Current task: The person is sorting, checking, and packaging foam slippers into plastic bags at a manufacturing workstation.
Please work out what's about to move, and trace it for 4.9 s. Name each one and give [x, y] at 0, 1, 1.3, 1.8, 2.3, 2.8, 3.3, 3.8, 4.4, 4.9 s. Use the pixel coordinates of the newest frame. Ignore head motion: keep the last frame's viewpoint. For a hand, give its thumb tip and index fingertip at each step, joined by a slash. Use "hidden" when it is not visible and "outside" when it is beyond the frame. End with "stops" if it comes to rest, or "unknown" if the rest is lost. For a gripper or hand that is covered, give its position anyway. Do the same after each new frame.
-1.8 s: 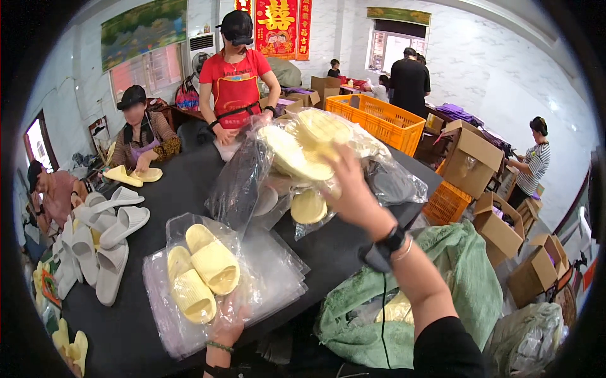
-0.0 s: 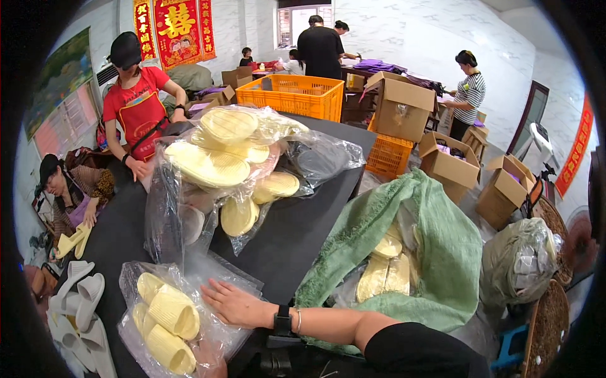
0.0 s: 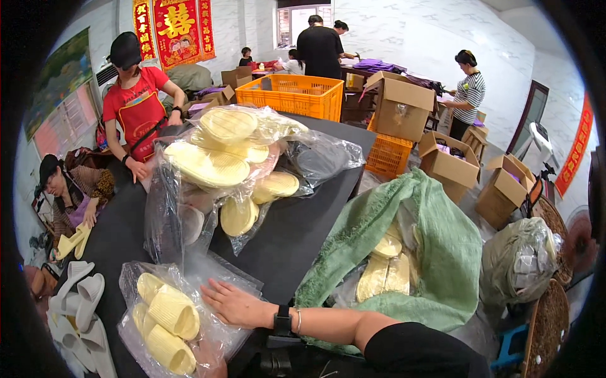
left hand: [220, 348]/[205, 333] [219, 348]/[204, 334] [219, 349]/[204, 335] [219, 350]/[200, 334] [220, 347]/[200, 327] [225, 346]/[206, 330] [277, 356]/[262, 332] unknown
right hand: [217, 314]/[205, 294] [213, 314]/[204, 297] [215, 313]/[206, 296] [215, 315]/[206, 296] [216, 315]/[206, 297] [226, 307]/[211, 288] [234, 300]/[218, 287] [238, 290]/[220, 278] [232, 291]/[216, 281] [234, 299]/[216, 285]

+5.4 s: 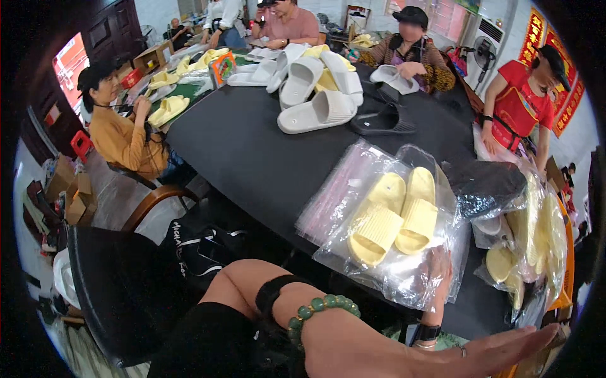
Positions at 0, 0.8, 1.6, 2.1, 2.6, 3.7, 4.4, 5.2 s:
left hand: outside/[545, 324] outside/[490, 369] [406, 342]/[422, 329] [211, 237]/[212, 234] [206, 240]/[209, 228] [221, 231]/[215, 231] [149, 245]/[146, 245] [183, 256]/[180, 256]

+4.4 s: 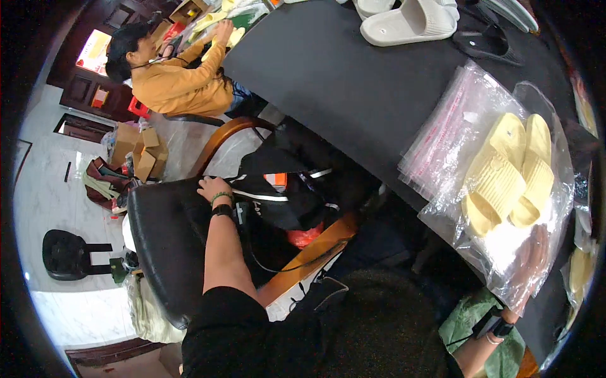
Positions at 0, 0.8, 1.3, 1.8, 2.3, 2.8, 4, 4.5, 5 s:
white paper tissue: hidden hidden hidden hidden [260, 173] outside hidden hidden hidden
black fabric bag with white lettering: [279, 192] [291, 193] [302, 189] [301, 195] [333, 262] stops
left hand: [221, 182]/[218, 183] [260, 189]/[257, 188] [276, 175]/[273, 175] [279, 170]/[277, 171] [247, 158]/[245, 160] outside/[244, 371] unknown

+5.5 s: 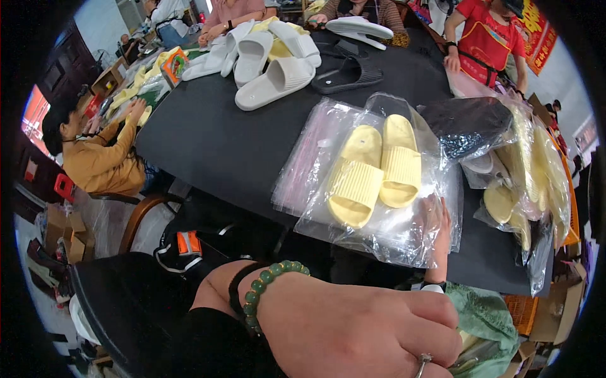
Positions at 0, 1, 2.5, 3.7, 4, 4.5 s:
white paper tissue: [433, 289] [380, 230] hidden [353, 244] [358, 244] [352, 254]
left hand: outside [381, 214]/[369, 219] [357, 233]/[364, 216] [366, 250]/[370, 219] [342, 233]/[351, 218] [342, 241]/[349, 229]
right hand: [420, 219]/[425, 200] [461, 227]/[474, 202] [331, 286]/[331, 272] [350, 269]/[352, 257] [370, 266]/[378, 247] [380, 249]/[391, 223]

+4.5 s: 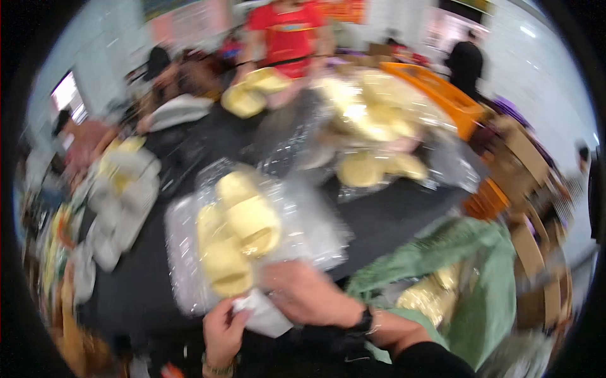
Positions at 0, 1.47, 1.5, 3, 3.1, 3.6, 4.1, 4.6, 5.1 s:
yellow slipper pair in clear plastic bag: [237, 232] [237, 232] [237, 232] [243, 233] [243, 233] [244, 232] [257, 236] stops
black fabric bag with white lettering: hidden [202, 376] [202, 375] hidden hidden [180, 376] stops
left hand: [247, 310]/[245, 298] outside outside [209, 246]/[199, 242] [209, 246]/[200, 242] [215, 242]/[211, 242] [222, 242]/[209, 240] [235, 245]/[219, 244] [242, 250]/[227, 252]
right hand: [275, 298]/[261, 277] [325, 239]/[323, 228] [326, 239]/[324, 228] [281, 167]/[280, 172] [275, 161]/[275, 164] [273, 190]/[269, 183] [286, 210]/[277, 202] [272, 196]/[262, 179] [292, 151]/[292, 147]

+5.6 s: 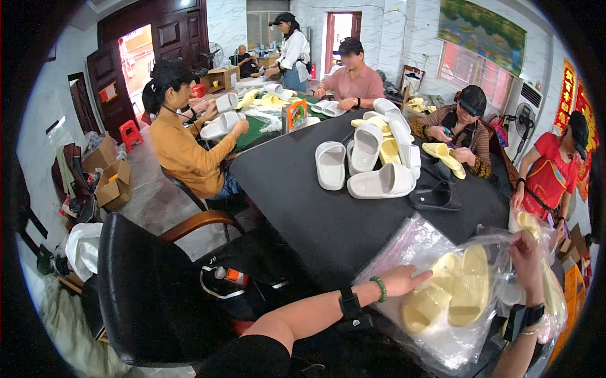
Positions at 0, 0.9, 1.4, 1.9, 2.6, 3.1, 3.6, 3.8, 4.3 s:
yellow slipper pair in clear plastic bag: [447, 289] [436, 290] [434, 295] [445, 270] [431, 273] [431, 278] [442, 280] [431, 278] [428, 278]
left hand: [430, 275]/[411, 274] [425, 267]/[412, 252] [422, 262]/[416, 274] [411, 251]/[416, 253] [399, 294]/[400, 285] [397, 222]/[392, 216] [402, 232]/[400, 236] [397, 230]/[395, 227] [397, 210]/[395, 213]
right hand: [515, 249]/[515, 246] [475, 353]/[483, 343] [450, 351]/[473, 330] [504, 286]/[517, 271] [445, 337]/[460, 327] [468, 327]/[485, 310] [514, 285]/[513, 276] [501, 280]/[505, 263] [475, 301]/[500, 280]

